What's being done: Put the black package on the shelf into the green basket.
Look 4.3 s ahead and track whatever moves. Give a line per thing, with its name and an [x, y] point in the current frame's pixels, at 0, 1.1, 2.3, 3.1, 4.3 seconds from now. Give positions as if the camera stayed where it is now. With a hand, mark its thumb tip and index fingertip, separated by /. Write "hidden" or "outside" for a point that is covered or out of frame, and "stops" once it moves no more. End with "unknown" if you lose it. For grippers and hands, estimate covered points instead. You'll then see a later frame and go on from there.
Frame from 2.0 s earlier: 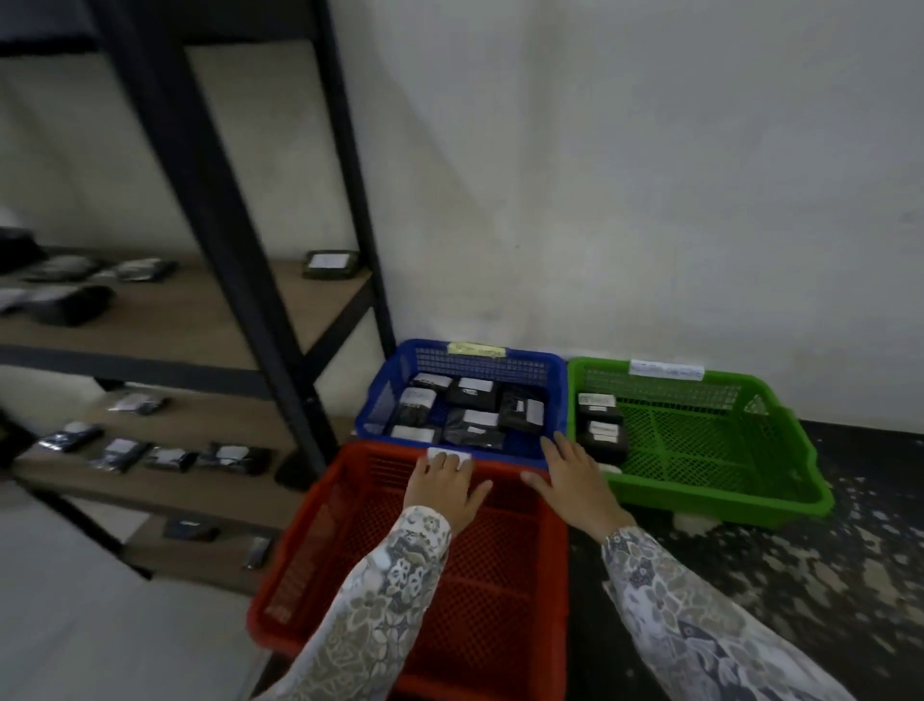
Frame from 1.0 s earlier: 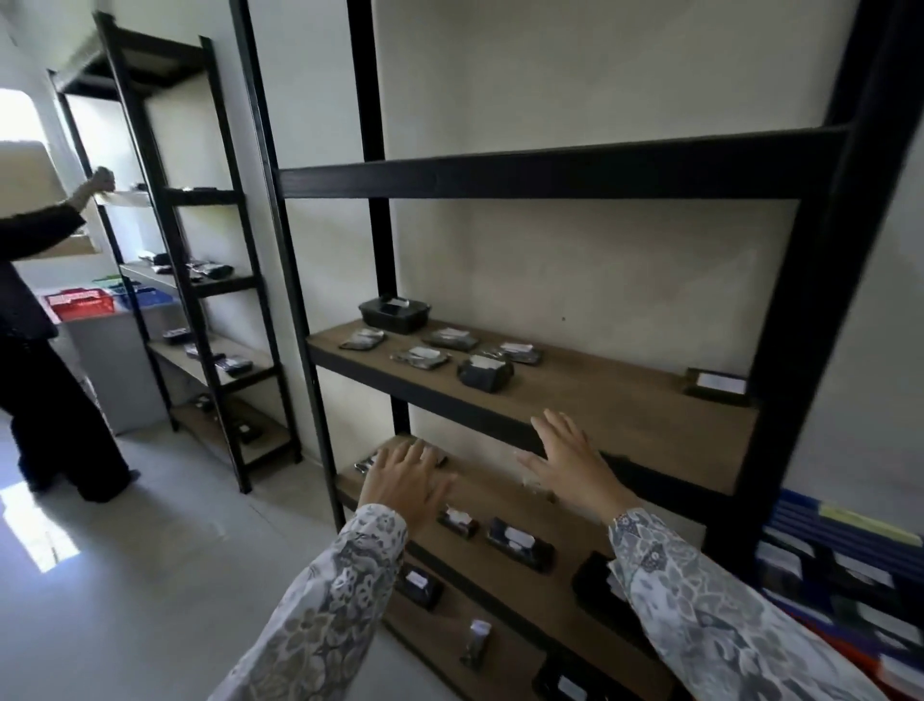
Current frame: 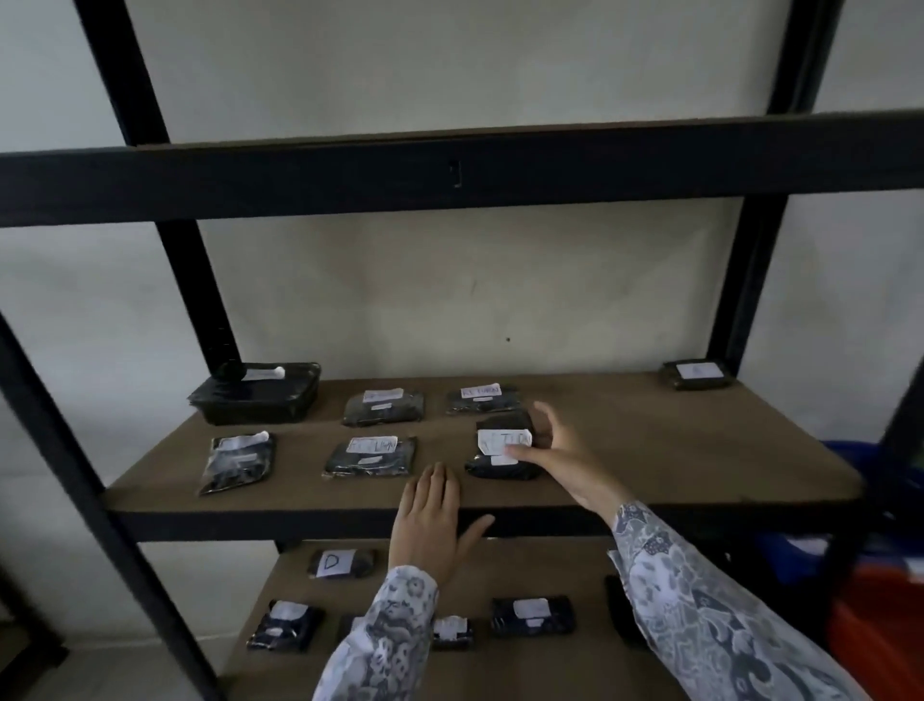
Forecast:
thick black package with white label: [504, 445] outside outside outside outside
left hand: [486, 503]/[446, 507] outside outside outside/[915, 468] outside
right hand: [503, 452]/[517, 417] outside outside outside outside

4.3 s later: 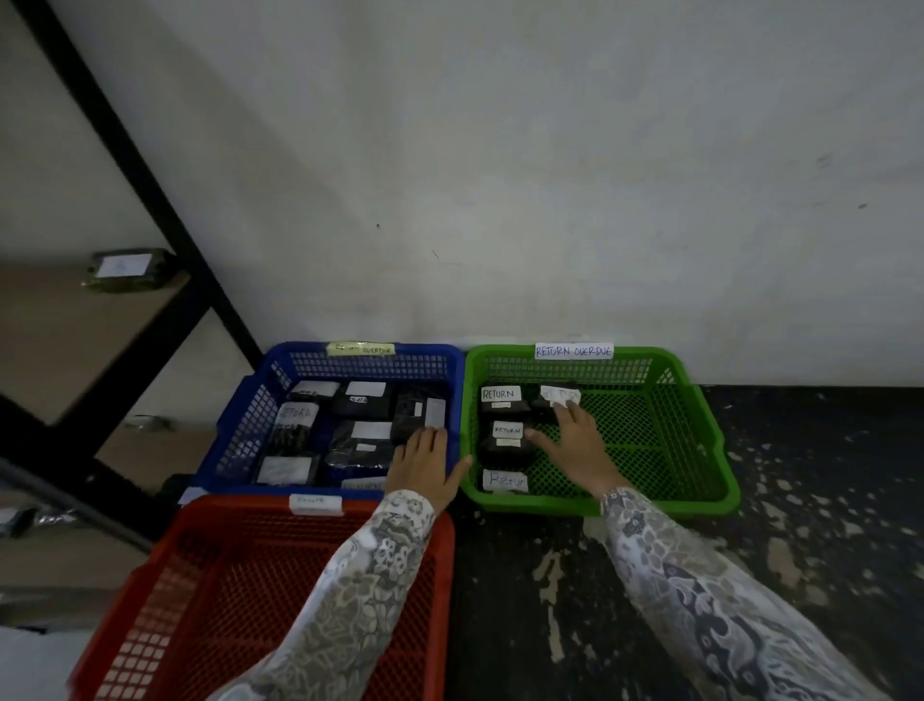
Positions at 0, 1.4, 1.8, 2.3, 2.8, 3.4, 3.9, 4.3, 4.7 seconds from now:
flat black RETURN package: outside outside outside outside outside outside outside outside [529, 596]
left hand: [468, 454]/[441, 422] outside outside outside outside outside outside outside/[221, 667] [418, 539]/[419, 484]
right hand: [525, 429]/[553, 401] outside outside outside outside outside outside outside [564, 632]/[559, 633]

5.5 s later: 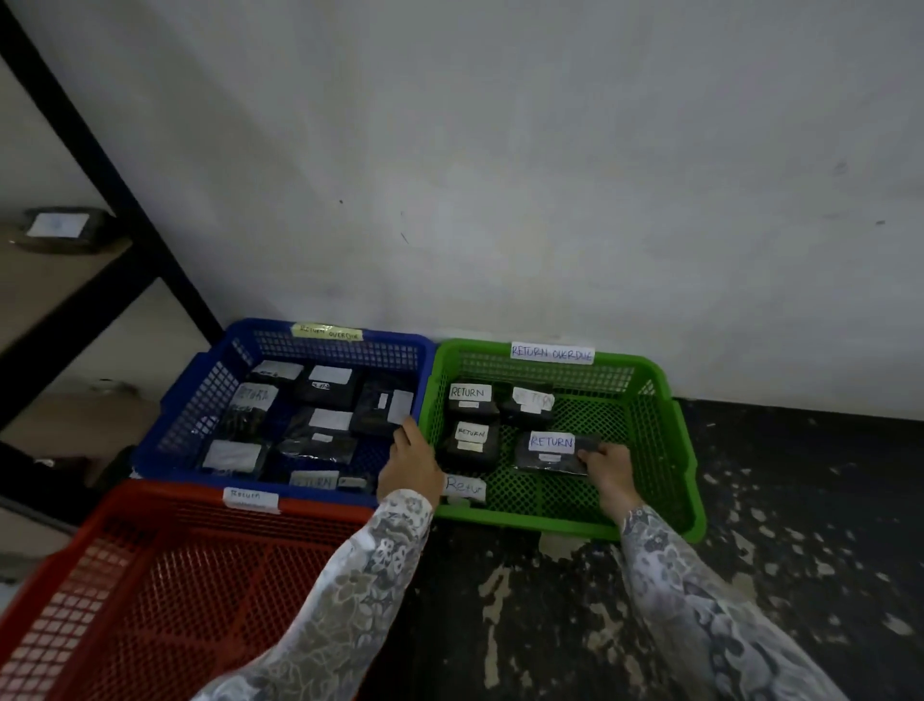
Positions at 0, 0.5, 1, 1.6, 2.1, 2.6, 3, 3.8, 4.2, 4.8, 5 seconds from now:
left hand: [428, 455]/[404, 415] [427, 446]/[404, 416] [426, 443]/[401, 425] [146, 693]/[154, 598] outside outside outside outside outside outside outside
right hand: [583, 457]/[576, 452] [547, 454]/[568, 447] [535, 462]/[563, 442] [233, 644]/[292, 557] outside outside outside outside outside outside outside

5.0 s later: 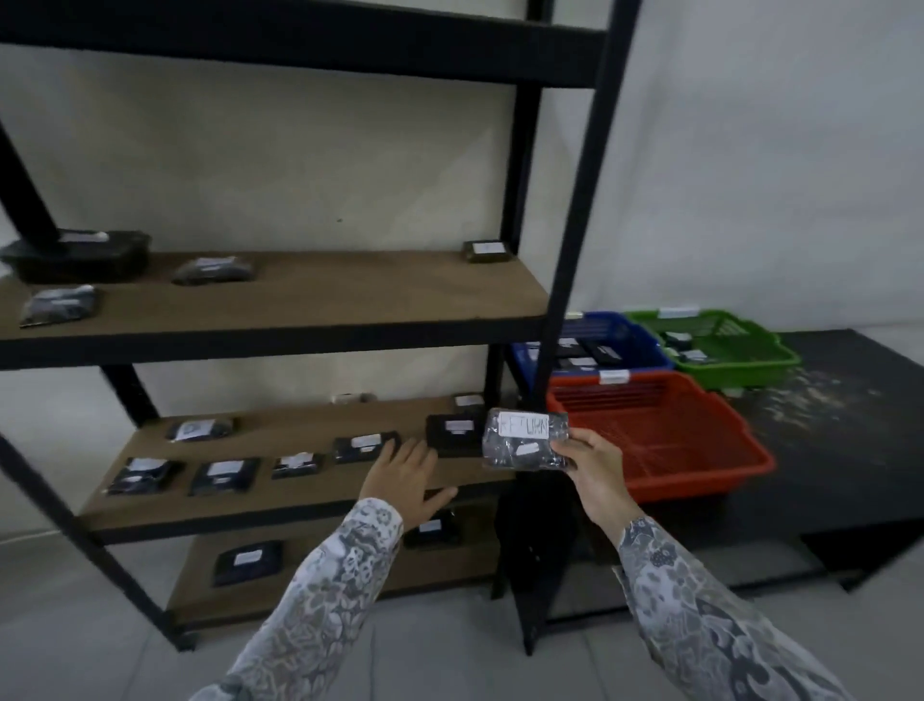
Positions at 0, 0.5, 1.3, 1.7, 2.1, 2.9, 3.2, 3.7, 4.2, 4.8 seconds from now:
shiny black RETURN package: [525, 439] [707, 422] [741, 350] [710, 368] [700, 382] [706, 368] stops
left hand: [460, 477]/[431, 447] [649, 418]/[625, 392] [676, 354]/[647, 344] [658, 359]/[638, 354] [658, 358]/[637, 353] [681, 354]/[649, 351] [675, 386]/[638, 374] [577, 465]/[484, 455] [299, 402]/[232, 385] [191, 314]/[177, 307]
right hand: [549, 447]/[553, 437] [729, 434]/[734, 430] [764, 350]/[760, 346] [732, 361]/[721, 355] [721, 376]/[714, 376] [717, 357]/[714, 345] [697, 379]/[688, 360] [570, 456]/[554, 419] [332, 372]/[324, 337] [227, 276]/[240, 256]

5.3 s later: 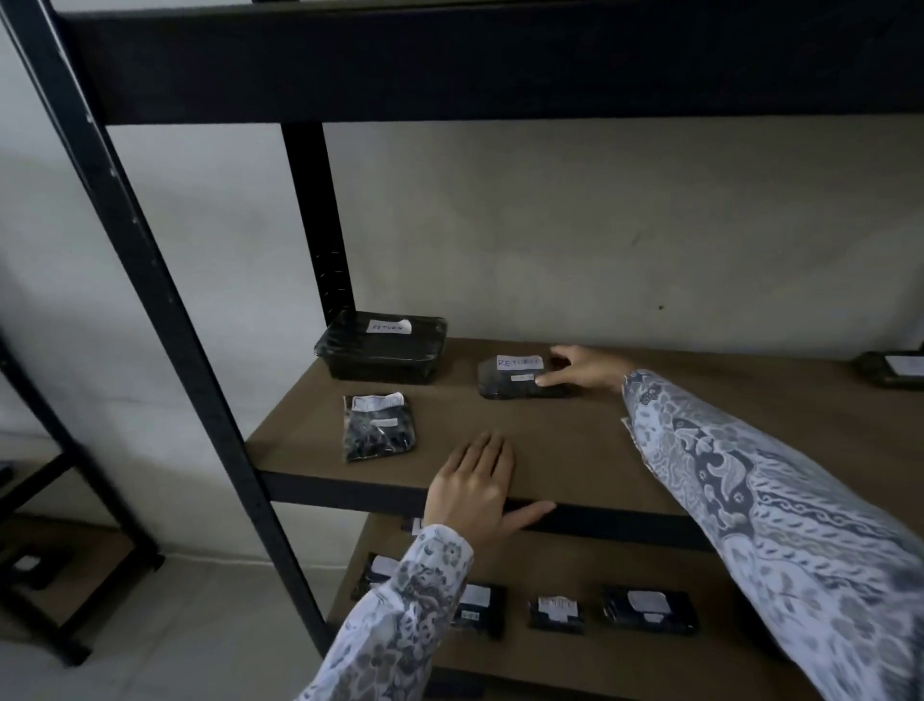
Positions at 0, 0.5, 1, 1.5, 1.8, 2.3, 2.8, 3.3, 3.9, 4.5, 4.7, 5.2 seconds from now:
plastic-wrapped black RETURN package: [521, 376] [532, 381] [804, 529] outside outside outside outside outside outside outside outside outside
left hand: [546, 489]/[499, 455] [546, 491]/[497, 455] [589, 517]/[517, 505] outside outside outside outside outside outside outside outside outside
right hand: [535, 380]/[552, 351] [545, 403]/[560, 357] [838, 565]/[839, 530] outside outside outside outside outside outside outside outside outside

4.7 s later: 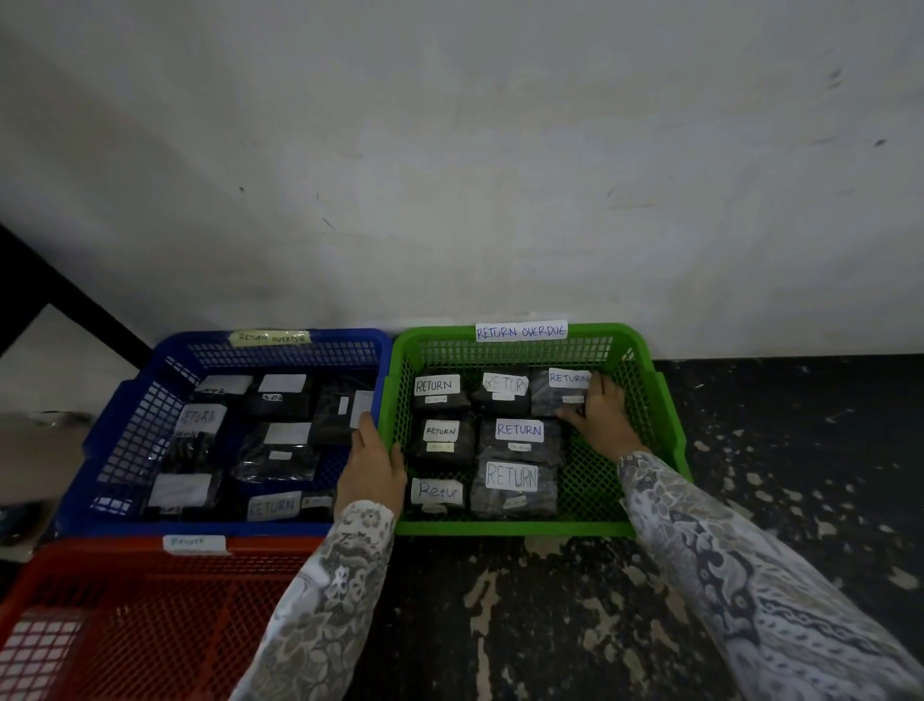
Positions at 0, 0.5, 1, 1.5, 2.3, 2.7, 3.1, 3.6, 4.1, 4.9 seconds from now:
left hand: [394, 444]/[366, 412] [391, 458]/[358, 429] outside/[62, 675] outside outside outside outside outside outside outside
right hand: [557, 412]/[594, 374] [521, 457]/[555, 410] outside/[217, 615] outside outside outside outside outside outside outside

